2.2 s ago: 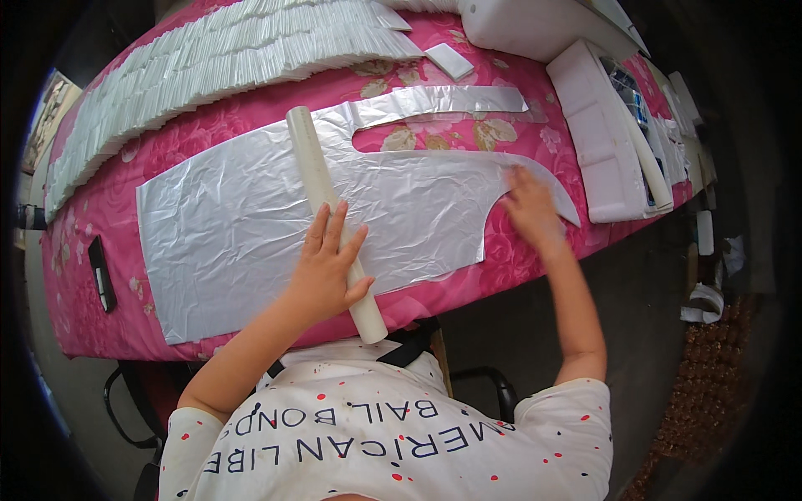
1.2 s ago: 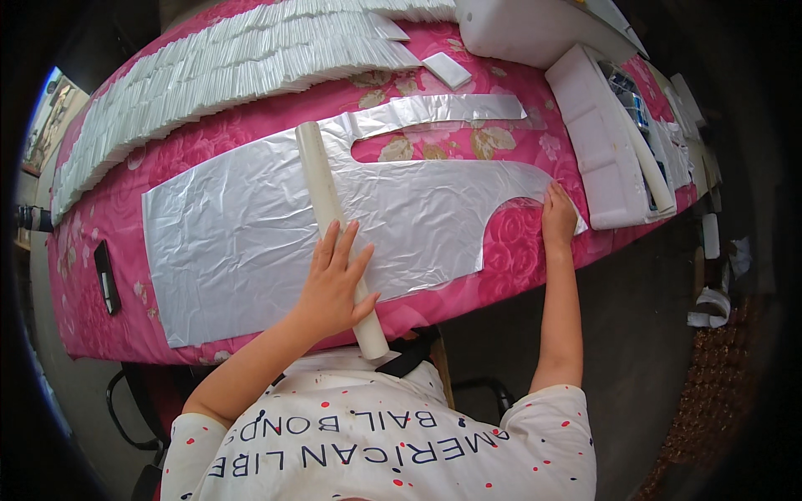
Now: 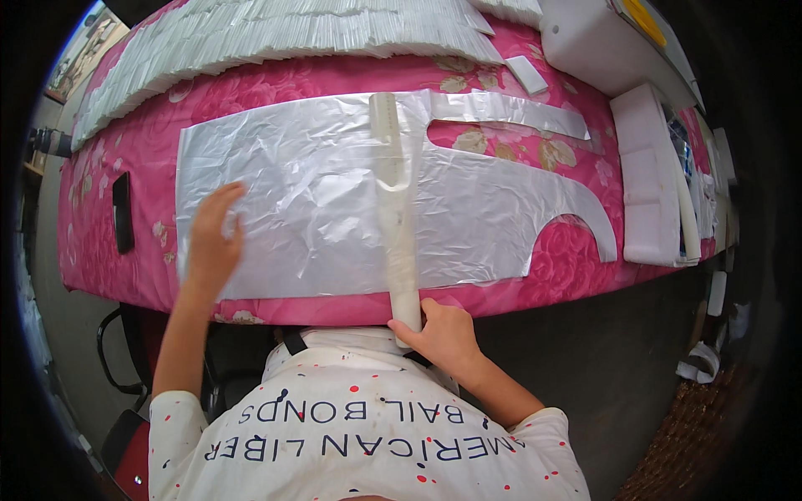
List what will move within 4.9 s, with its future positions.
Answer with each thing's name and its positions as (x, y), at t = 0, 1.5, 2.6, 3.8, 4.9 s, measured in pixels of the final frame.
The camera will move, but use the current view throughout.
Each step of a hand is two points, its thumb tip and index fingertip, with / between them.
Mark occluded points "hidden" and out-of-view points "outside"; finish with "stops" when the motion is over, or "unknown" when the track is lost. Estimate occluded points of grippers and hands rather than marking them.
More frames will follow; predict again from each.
cream plastic pipe: (397, 219) (418, 215) stops
left hand: (237, 222)/(243, 191) (399, 255)/(397, 204) (359, 200)/(352, 153) (297, 448)/(306, 452) (397, 229)/(400, 190)
right hand: (396, 327)/(426, 318) (610, 97)/(603, 83) (453, 142)/(438, 107) (563, 170)/(565, 156) (433, 275)/(426, 239)

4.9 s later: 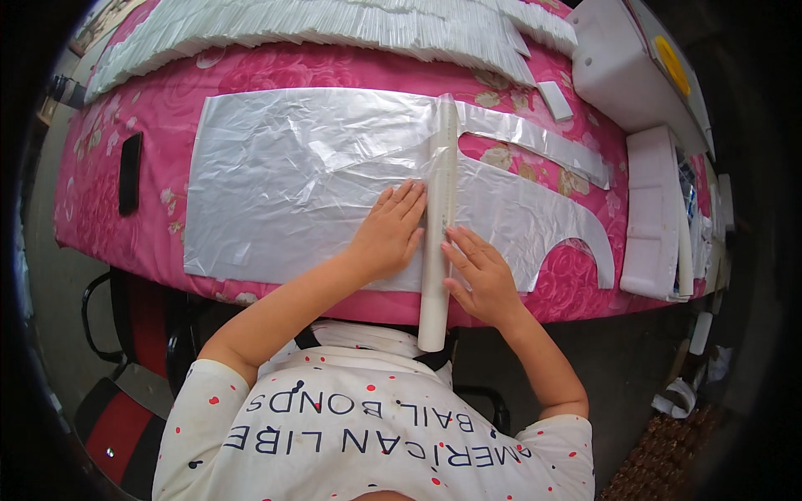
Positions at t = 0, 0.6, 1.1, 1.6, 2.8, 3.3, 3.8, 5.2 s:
cream plastic pipe: (441, 220) (385, 219) (259, 212) (217, 208) (303, 255) (302, 264) (315, 275) (371, 240)
thin white plastic apron: (326, 188) (302, 186) (267, 189) (241, 186) (321, 230) (322, 238) (398, 199) (388, 195)
left hand: (416, 230)/(424, 193) (310, 228)/(299, 179) (226, 297)/(209, 264) (228, 306)/(221, 279) (277, 310)/(284, 315) (281, 325)/(285, 319) (261, 339)/(272, 337) (352, 332)/(361, 275)
right hand: (447, 280)/(445, 245) (344, 296)/(330, 252) (270, 218)/(252, 185) (187, 181)/(213, 143) (409, 150)/(413, 142) (358, 154)/(358, 159) (466, 119)/(465, 125) (406, 177)/(422, 138)

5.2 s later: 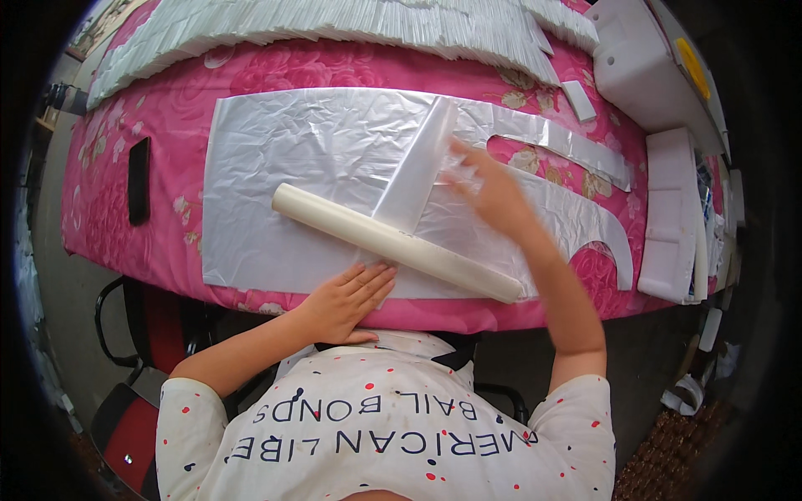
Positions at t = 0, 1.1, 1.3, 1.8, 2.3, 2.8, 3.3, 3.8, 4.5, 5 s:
cream plastic pipe: (399, 245) (408, 232) (410, 164) (418, 127) stops
thin white plastic apron: (411, 194) (393, 205) (394, 216) (391, 230) (393, 241) (392, 248) (395, 183) (397, 184) (396, 249) (400, 254)
left hand: (379, 338)/(389, 281) (388, 315)/(411, 290) (390, 315)/(413, 294) (370, 327)/(391, 309) (365, 322)/(386, 303) (376, 269)/(389, 230) (394, 249)/(392, 197) (386, 235)/(393, 193) (374, 294)/(397, 267) (374, 281)/(394, 249)
right hand: (439, 184)/(454, 142) (428, 246)/(411, 219) (426, 176)/(413, 147) (424, 213)/(406, 181) (412, 263)/(386, 243) (415, 245)/(404, 230) (410, 205)/(412, 215) (413, 207)/(400, 182) (417, 270)/(403, 258) (426, 258)/(418, 248)

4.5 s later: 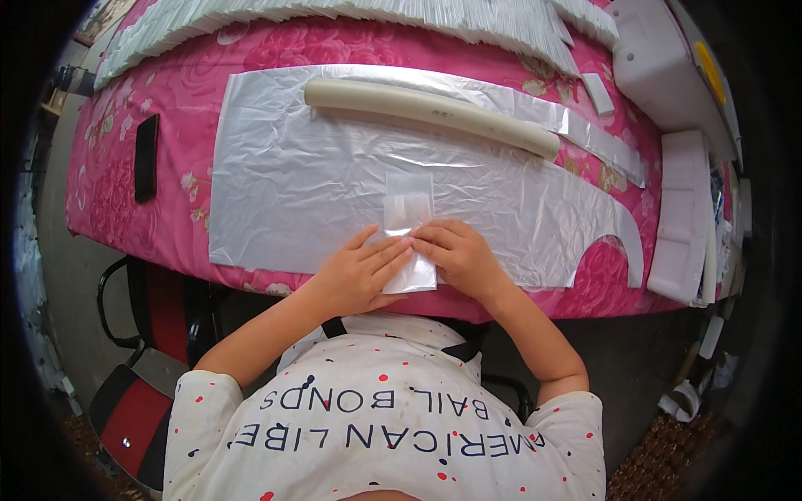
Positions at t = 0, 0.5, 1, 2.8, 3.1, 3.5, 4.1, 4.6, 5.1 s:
thin white plastic apron: (409, 232) (413, 237) (409, 205) (430, 202) (432, 202) (429, 216) (417, 240) (415, 235) (411, 216)
left hand: (385, 277)/(410, 250) (385, 264)/(407, 231) (396, 222)/(369, 171) (426, 217)/(451, 164) (420, 211)/(445, 156) (405, 282)/(416, 267) (393, 308)/(407, 289) (391, 271)/(406, 251) (394, 227)/(378, 183)
right hand: (430, 254)/(416, 240) (439, 242)/(432, 231) (430, 212)/(436, 220) (392, 297)/(395, 240) (402, 296)/(404, 246) (453, 264)/(440, 240) (442, 272)/(431, 258) (436, 255)/(435, 249) (427, 215)/(441, 226)

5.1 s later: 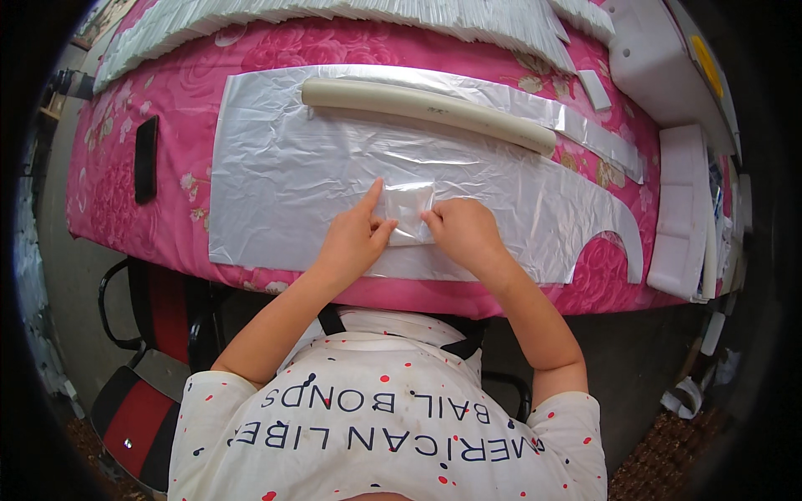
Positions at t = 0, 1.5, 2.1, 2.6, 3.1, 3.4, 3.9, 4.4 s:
cream plastic pipe: (430, 106) (430, 106) (430, 106) (430, 106) (430, 106) (429, 116) (458, 188) (486, 203)
thin white plastic apron: (409, 213) (414, 208) (533, 132) (593, 97) (593, 84) stops
thin white plastic apron: (401, 173) (401, 173) (401, 173) (401, 173) (401, 173) (401, 173) (401, 173) (456, 191)
left hand: (392, 225)/(376, 181) (364, 268)/(350, 224) (303, 304)/(304, 296) (346, 277)/(353, 245) (330, 263)/(337, 222) (394, 255)/(407, 201) (463, 273)/(479, 219) (481, 290)/(501, 240)
right hand: (425, 212)/(438, 223) (384, 219)/(395, 167) (304, 304)/(294, 283) (604, 98)/(602, 96) (585, 87)/(594, 78) (501, 170)/(508, 135) (561, 235)/(574, 206) (629, 248)/(631, 246)

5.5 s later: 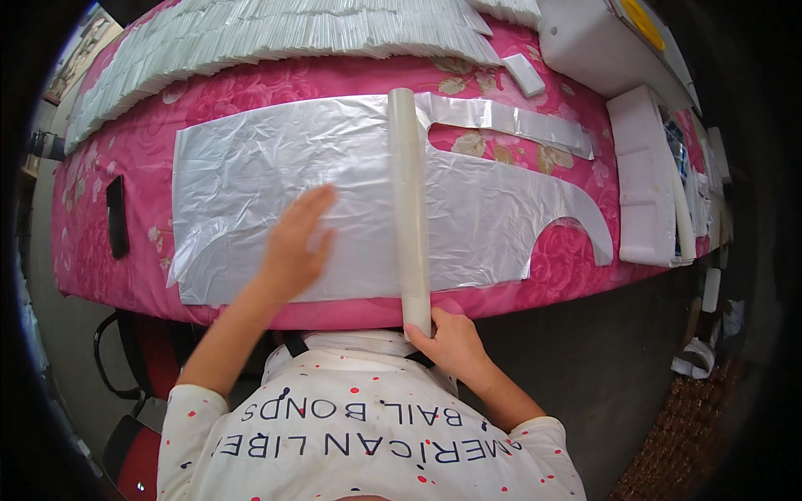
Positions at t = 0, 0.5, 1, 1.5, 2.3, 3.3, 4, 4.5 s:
cream plastic pipe: (410, 213) (412, 216) (414, 214) (414, 214) (414, 214) (374, 216) (209, 228) (173, 230)
thin white plastic apron: (313, 207) (315, 201) (320, 199) (316, 197) (304, 203) (282, 205) (214, 215) (183, 210)
left hand: (321, 231)/(328, 191) (394, 244)/(392, 195) (390, 246)/(390, 197) unknown
right hand: (407, 329)/(429, 329) (410, 266)/(432, 271) (463, 92)/(450, 91) (624, 104)/(617, 92) (191, 248)/(187, 208) (353, 261)/(342, 218) (204, 257)/(185, 229) (187, 248)/(188, 235)

